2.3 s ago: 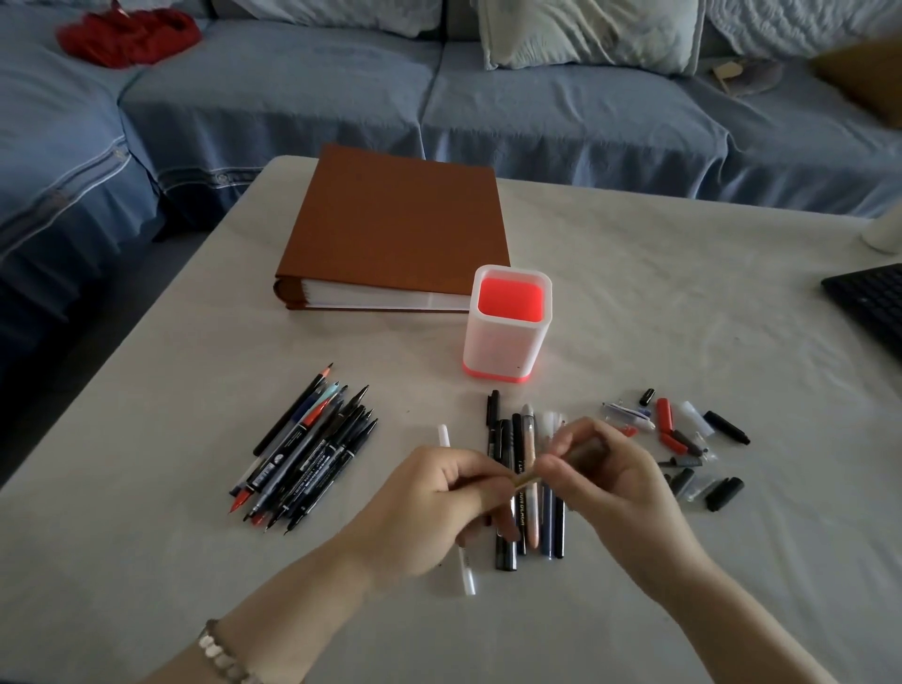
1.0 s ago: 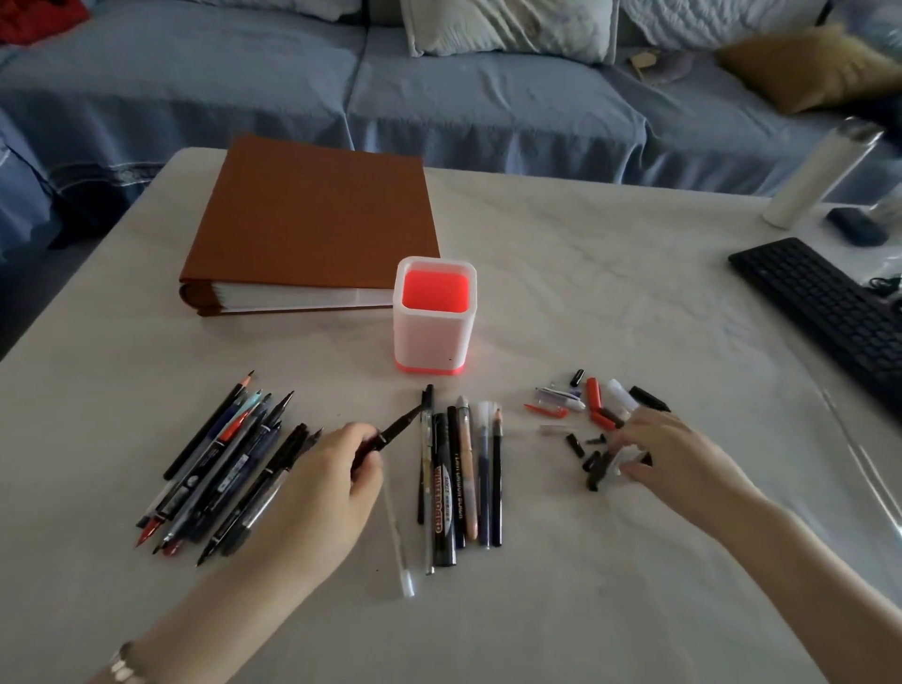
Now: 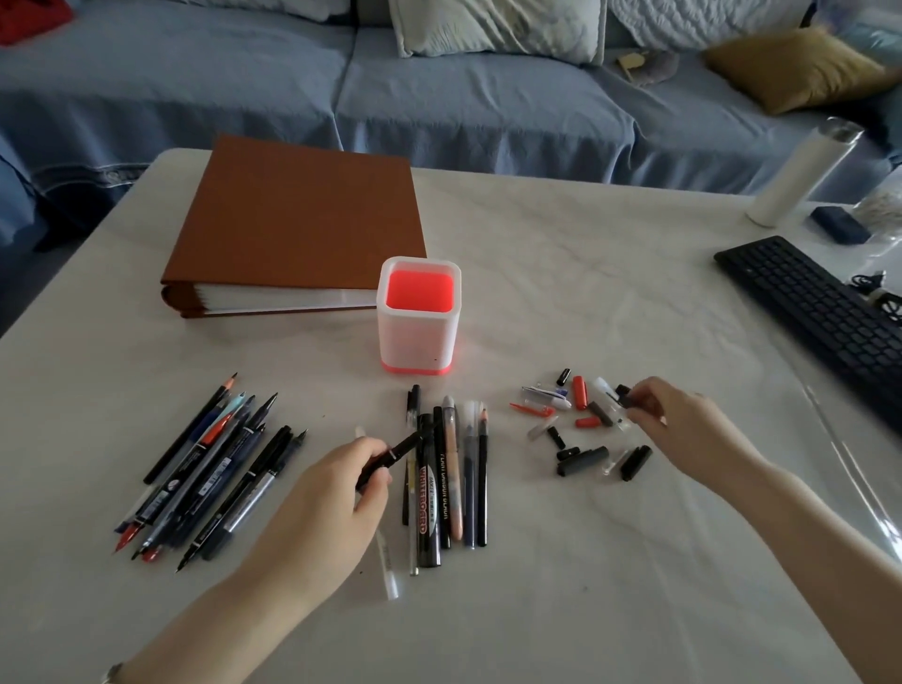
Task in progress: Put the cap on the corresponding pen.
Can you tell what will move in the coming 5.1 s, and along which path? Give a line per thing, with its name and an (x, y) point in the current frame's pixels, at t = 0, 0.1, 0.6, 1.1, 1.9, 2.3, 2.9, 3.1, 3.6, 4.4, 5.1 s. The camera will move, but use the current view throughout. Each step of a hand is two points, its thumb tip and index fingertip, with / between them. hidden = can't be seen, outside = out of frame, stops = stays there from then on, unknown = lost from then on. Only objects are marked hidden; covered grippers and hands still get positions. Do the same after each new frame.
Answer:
black twin-tip marker: (374, 465) (383, 466) (392, 468) (397, 475) (422, 485) (376, 459) (347, 435) (354, 438) (361, 442) (371, 480) (357, 459)
large black marker cap: (636, 463) (636, 463) (622, 450) (520, 400) (481, 457) (400, 425) (290, 420) (294, 430) (297, 434) (308, 483) (295, 458)
small black marker cap: (562, 377) (562, 377) (562, 377) (562, 377) (562, 377) (563, 379) (520, 399) (494, 449) (468, 454) (468, 476) (540, 462)
left hand: (388, 463)/(402, 460) (397, 465)/(410, 455) (411, 466)/(428, 460) (423, 471)/(440, 476) (453, 475)/(470, 488) (384, 455)/(397, 464) (338, 423)/(324, 416) (347, 429)/(336, 422) (351, 433)/(349, 423) (363, 471)/(341, 459) (342, 438)/(318, 426)
right hand: (627, 407)/(620, 400) (645, 432)/(630, 422) (621, 455)/(611, 441) (515, 399)/(516, 381) (488, 449)/(478, 441) (575, 376)/(556, 367) (516, 411)/(501, 402) (482, 458)/(473, 455) (459, 459)/(450, 455) (471, 476)/(454, 469) (531, 464)/(526, 453)

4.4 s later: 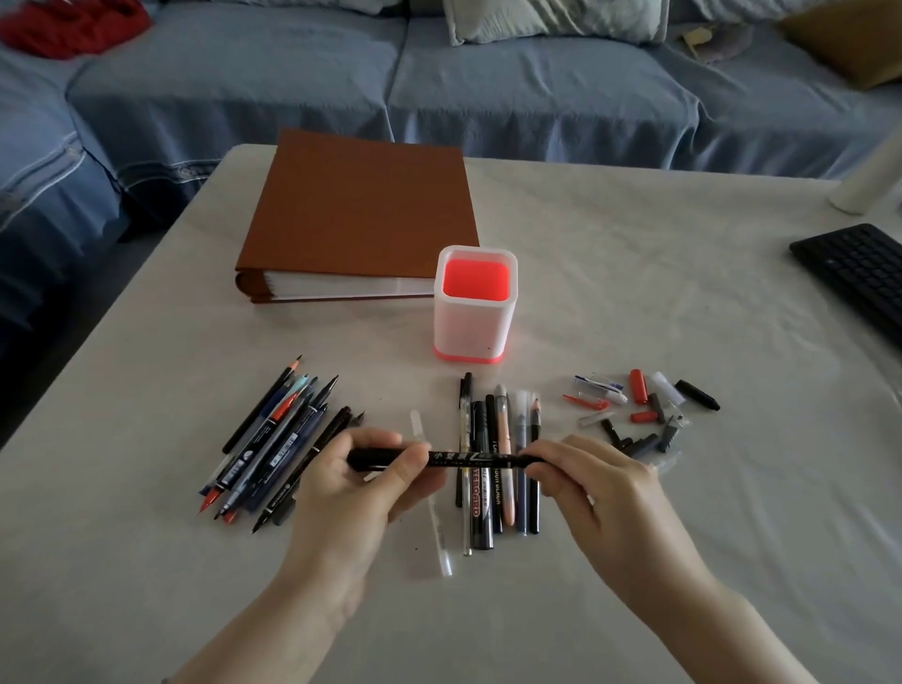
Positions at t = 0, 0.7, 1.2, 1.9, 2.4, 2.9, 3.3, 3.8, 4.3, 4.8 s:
black twin-tip marker: (438, 458) (430, 438) (440, 444) (463, 449) (484, 479) (474, 450) stops
large black marker cap: (376, 458) (362, 435) (373, 443) (393, 441) (425, 456) (475, 412) (475, 399) stops
small black marker cap: (530, 461) (595, 454) (580, 451) stops
small black marker cap: (610, 432) (610, 432) (603, 414) (550, 461) (557, 508) hidden hidden hidden hidden hidden
black gel pen with silver label: (322, 468) (322, 468) (322, 468) (322, 468) (322, 468) (321, 466) (360, 454) (422, 470) (452, 475) (449, 487)
long charcoal pen cap: (641, 446) (641, 446) (641, 446) (641, 446) (641, 446) (641, 446) (641, 446) (626, 456) (578, 409) (538, 435)
left hand: (425, 450)/(405, 439) (403, 419)/(382, 406) (414, 426)/(394, 411) (439, 429)/(419, 417) (467, 461)/(441, 450) (325, 467)/(332, 452) (364, 452)/(368, 435) (436, 451)/(439, 472) (465, 472)/(480, 470) (482, 481)/(496, 476)
right hand: (532, 461)/(513, 454) (584, 456)/(579, 445) (600, 411)/(599, 414) (539, 469)/(520, 452) (516, 503)/(499, 491) (486, 468)/(475, 453) (503, 466)/(494, 450) (633, 468)/(624, 453) (582, 402)/(596, 376) (544, 425)/(551, 405)

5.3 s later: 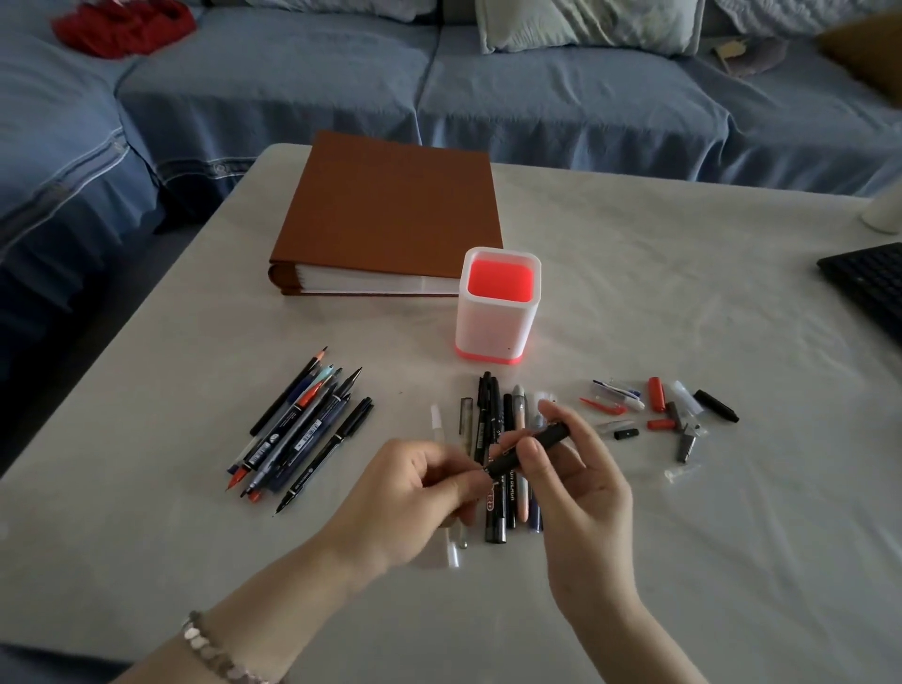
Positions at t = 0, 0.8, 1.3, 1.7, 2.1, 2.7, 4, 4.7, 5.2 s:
small black marker cap: (596, 453) (596, 453) (594, 453) (550, 438) (545, 448) (540, 473) hidden hidden hidden
black gel pen with silver label: (465, 484) (470, 449) stops
long charcoal pen cap: (528, 450) (475, 398) stops
black twin-tip marker: (326, 453) (344, 444) (413, 415) (422, 424) (433, 424) (455, 453) (507, 443) stops
black twin-tip marker: (316, 424) (316, 424) (316, 424) (316, 424) (316, 424) (316, 424) (342, 399) (344, 428) (400, 401)
small black marker cap: (626, 433) (626, 433) (626, 433) (626, 433) (626, 433) (626, 433) (626, 433) (625, 433) (594, 438)
left hand: (486, 474)/(493, 491) (322, 456)/(338, 440) (408, 396)/(403, 394) (401, 397)/(410, 401) (411, 399)/(418, 401) (447, 447)/(456, 446) (338, 433)/(327, 434) (358, 427)/(347, 408) (407, 393)/(406, 390)
right hand: (521, 444)/(534, 406) (470, 439)/(466, 426) (589, 454)/(595, 452) (541, 449)/(538, 439) (528, 462)/(521, 448) (533, 474)/(521, 477) (503, 469)/(503, 427) (620, 439)/(615, 419) (585, 449)/(575, 434)

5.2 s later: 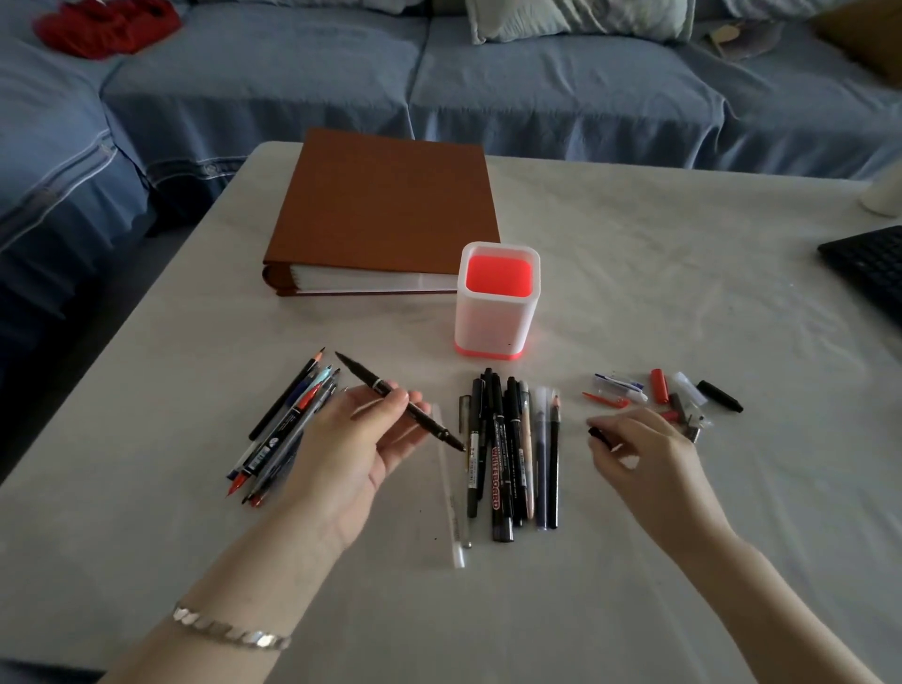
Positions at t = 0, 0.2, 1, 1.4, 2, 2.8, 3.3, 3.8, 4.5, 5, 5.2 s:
black twin-tip marker: (400, 402) (418, 421) (440, 426) (456, 437) (493, 408) (512, 438) (526, 452) (505, 476) (524, 433) (576, 465) (567, 468)
small black marker cap: (600, 436) (552, 447) (537, 461) (539, 467) hidden hidden (470, 476) (461, 464) (451, 448) (571, 529) (563, 526)
large black marker cap: (720, 396) (720, 396) (720, 396) (720, 396) (720, 396) (670, 400) (597, 433) (553, 462) (582, 425) (581, 411) (569, 415)
dark blue pen: (334, 457) (334, 457) (334, 457) (334, 457) (334, 457) (334, 457) (334, 457) (334, 457) (351, 436) (385, 444) (414, 450)
left hand: (407, 393)/(407, 390) (425, 409)/(420, 404) (445, 422)/(432, 409) (472, 438)/(450, 423) (489, 379)/(501, 386) (511, 450)/(517, 440) (523, 472)/(542, 462) (510, 483)/(520, 490) (343, 472)/(337, 456) (388, 450)/(394, 434) (433, 444)/(440, 434)
right hand: (589, 444)/(579, 429) (536, 459)/(531, 440) (523, 473)/(508, 449) (531, 471)/(510, 457) (642, 446)/(629, 439) (667, 392)/(658, 393) (590, 418)/(575, 424) (552, 454)/(539, 461) (599, 435)/(557, 414) (568, 400)/(571, 408) (634, 390)/(630, 380)

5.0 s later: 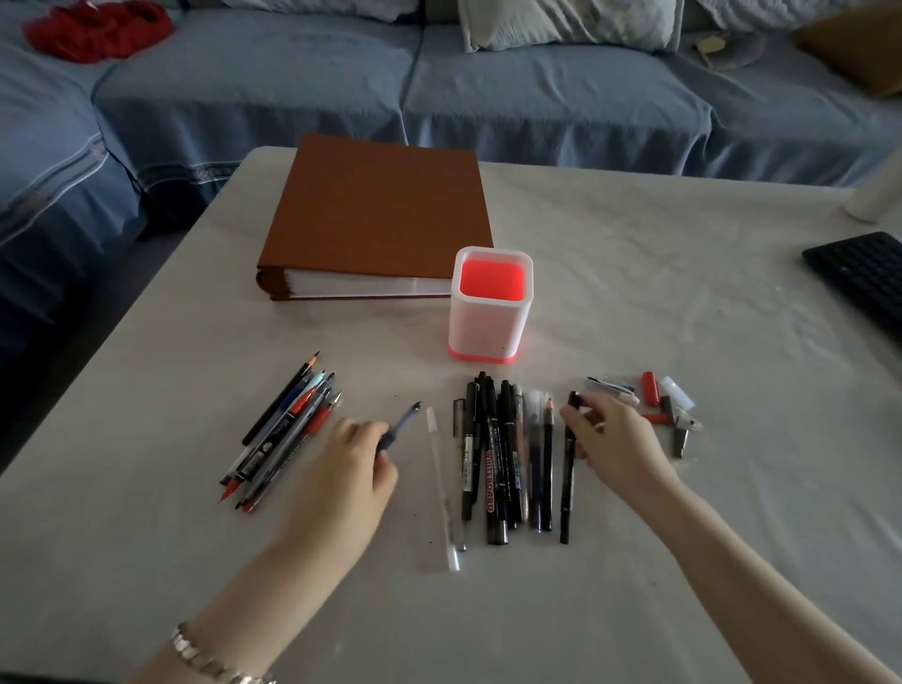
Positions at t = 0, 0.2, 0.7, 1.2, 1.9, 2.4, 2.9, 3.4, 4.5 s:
dark blue pen: (379, 447) (410, 453) (458, 461) (457, 447) (459, 463) (480, 471) (485, 482) (557, 455) (534, 466)
frosted white pen cap: (676, 394) (675, 390) (673, 383) (612, 423) (561, 440) (545, 456) (554, 463) (596, 394) (529, 400)
red gel pen: (293, 453) (293, 453) (293, 453) (293, 453) (293, 453) (293, 453) (293, 453) (311, 428) (428, 443)
clear cap with red clip: (599, 400) (599, 400) (599, 400) (599, 400) (599, 400) (599, 400) (599, 400) hidden (591, 371)
left hand: (382, 454)/(388, 438) (427, 447)/(435, 437) (467, 467)/(479, 448) (468, 456)/(477, 463) (473, 475)/(480, 448) (487, 486)/(499, 452) (481, 490)/(495, 488) (300, 448)/(308, 438) (443, 451)/(456, 439)
right hand: (561, 403)/(564, 411) (626, 393)/(621, 383) (675, 384)/(677, 388) (599, 430)/(590, 412) (560, 430)/(548, 436) (551, 447)/(532, 449) (525, 458)/(526, 461) (580, 380)/(568, 414) (583, 375)/(574, 381)

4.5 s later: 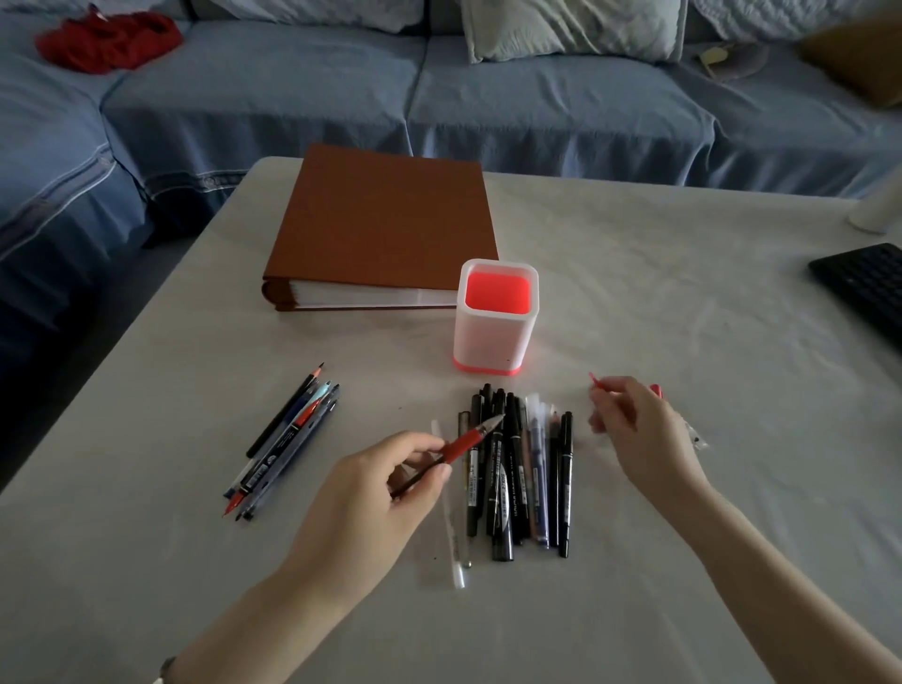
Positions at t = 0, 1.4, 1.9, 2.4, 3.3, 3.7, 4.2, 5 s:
red gel pen: (435, 461) (466, 501) (544, 480) (537, 498) stops
clear cap with red clip: (599, 386) (542, 467) (573, 408) (528, 420) stops
grey pen: (292, 454) (292, 454) (310, 444) (392, 442) (458, 457) (413, 411) (415, 419) (433, 416)
grey pen cap with clip: (687, 457) (687, 457) (687, 457) (687, 457) (675, 431) (551, 440) (511, 451) (519, 458)
left hand: (451, 468)/(464, 457) (470, 480)/(458, 503) (308, 456)/(304, 443) (417, 434)/(413, 427) (469, 461)/(477, 449) (391, 384)/(408, 384) (392, 392)/(412, 375) (418, 396)/(419, 395)
right hand: (590, 389)/(581, 395) (501, 476)/(512, 480) (542, 407)/(555, 428) (578, 439)/(574, 421) (670, 444)/(657, 426) (556, 447)/(539, 439) (518, 455)/(500, 443) (526, 465)/(509, 455)

